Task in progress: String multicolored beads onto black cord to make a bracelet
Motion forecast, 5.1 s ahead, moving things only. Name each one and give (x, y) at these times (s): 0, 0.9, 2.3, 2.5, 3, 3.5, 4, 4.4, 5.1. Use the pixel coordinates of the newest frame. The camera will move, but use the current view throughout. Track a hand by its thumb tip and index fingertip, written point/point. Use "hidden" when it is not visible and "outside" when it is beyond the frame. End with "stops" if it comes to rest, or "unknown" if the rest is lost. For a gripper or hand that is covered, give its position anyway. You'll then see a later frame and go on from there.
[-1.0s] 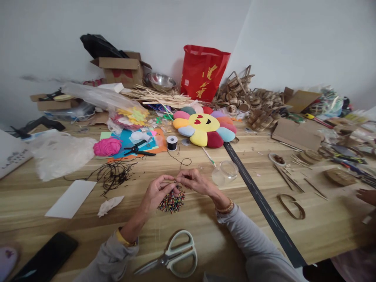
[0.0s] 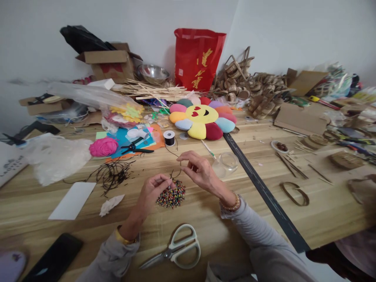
left hand: (174, 181)/(172, 187) (176, 184)/(174, 188) (170, 177)/(170, 181) (170, 177)/(170, 179) (173, 179)/(173, 181) (175, 184)/(174, 180) (173, 183)/(175, 181) (178, 186)/(181, 187) (176, 182)/(176, 184)
right hand: (182, 168)/(176, 163) (177, 180)/(173, 175) (175, 177)/(174, 180) (176, 175)/(175, 177) (174, 175)/(175, 175) (177, 174)/(177, 177) (174, 179)/(171, 180) (171, 184)/(169, 182) (173, 177)/(174, 180)

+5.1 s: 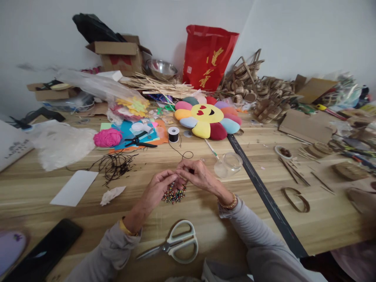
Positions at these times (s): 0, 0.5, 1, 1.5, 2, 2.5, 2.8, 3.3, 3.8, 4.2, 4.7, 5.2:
left hand: (179, 176)/(179, 179) (181, 179)/(181, 182) (177, 174)/(175, 177) (176, 174)/(174, 177) (178, 179)/(177, 181) (177, 178)/(172, 180) (176, 177)/(173, 179) (177, 179)/(174, 182) (172, 174)/(170, 176) (174, 174)/(173, 176) (176, 176)/(176, 178) (177, 177)/(178, 178)
right hand: (177, 172)/(178, 175) (178, 173)/(180, 172) (182, 175)/(180, 176) (183, 175)/(180, 176) (179, 179)/(178, 182) (181, 175)/(178, 168) (178, 177)/(176, 179) (184, 165)/(184, 167) (175, 173)/(171, 171) (175, 174)/(171, 176) (178, 172)/(175, 168) (178, 171)/(177, 174)

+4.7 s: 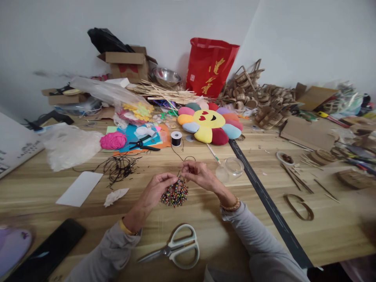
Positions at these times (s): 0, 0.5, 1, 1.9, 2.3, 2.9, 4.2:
right hand: (181, 175)/(178, 171) (181, 174)/(180, 177) (179, 177)/(178, 179) (183, 182)/(182, 181) (183, 180)/(181, 181) (185, 176)/(185, 177) (183, 181)/(183, 181)

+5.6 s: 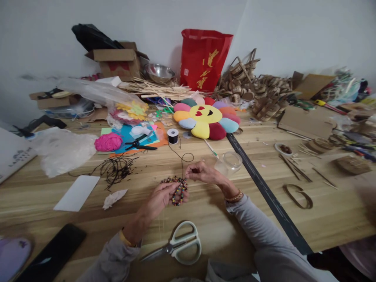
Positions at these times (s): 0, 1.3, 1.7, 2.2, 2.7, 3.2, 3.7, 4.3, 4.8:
black cord strung with multicolored beads: (178, 191) (180, 210) stops
left hand: (180, 185)/(184, 186) (173, 212)/(177, 211) (173, 209)/(173, 210) (170, 212)/(172, 216) (174, 202)/(177, 204) (176, 204)/(185, 205) (174, 202)/(183, 205) stops
right hand: (185, 177)/(187, 179) (191, 199)/(191, 202) stops

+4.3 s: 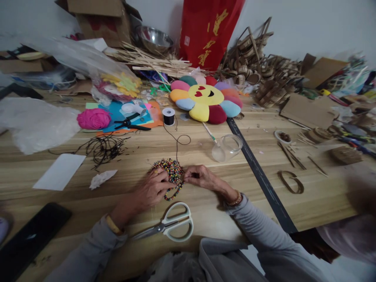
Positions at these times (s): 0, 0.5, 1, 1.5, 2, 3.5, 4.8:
left hand: (167, 186)/(176, 188) (166, 185)/(174, 188) (165, 185)/(172, 190) (163, 186)/(171, 192) (161, 186)/(169, 192) (156, 191)/(164, 198) (165, 198)/(169, 201)

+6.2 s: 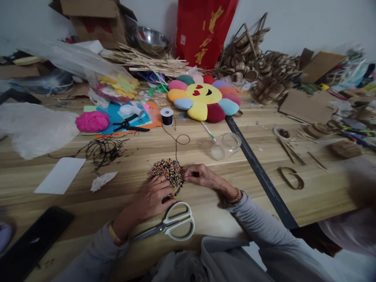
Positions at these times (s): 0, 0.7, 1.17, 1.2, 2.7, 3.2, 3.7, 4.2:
black cord strung with multicolored beads: (176, 190) (178, 189) (179, 187) (179, 187) (180, 184) stops
left hand: (175, 198)/(172, 199) (176, 195)/(173, 197) (178, 192)/(176, 195) (178, 191)/(176, 194) (179, 191)/(180, 193) (178, 192)/(182, 190) (178, 192)/(183, 190) (177, 185)/(182, 183)

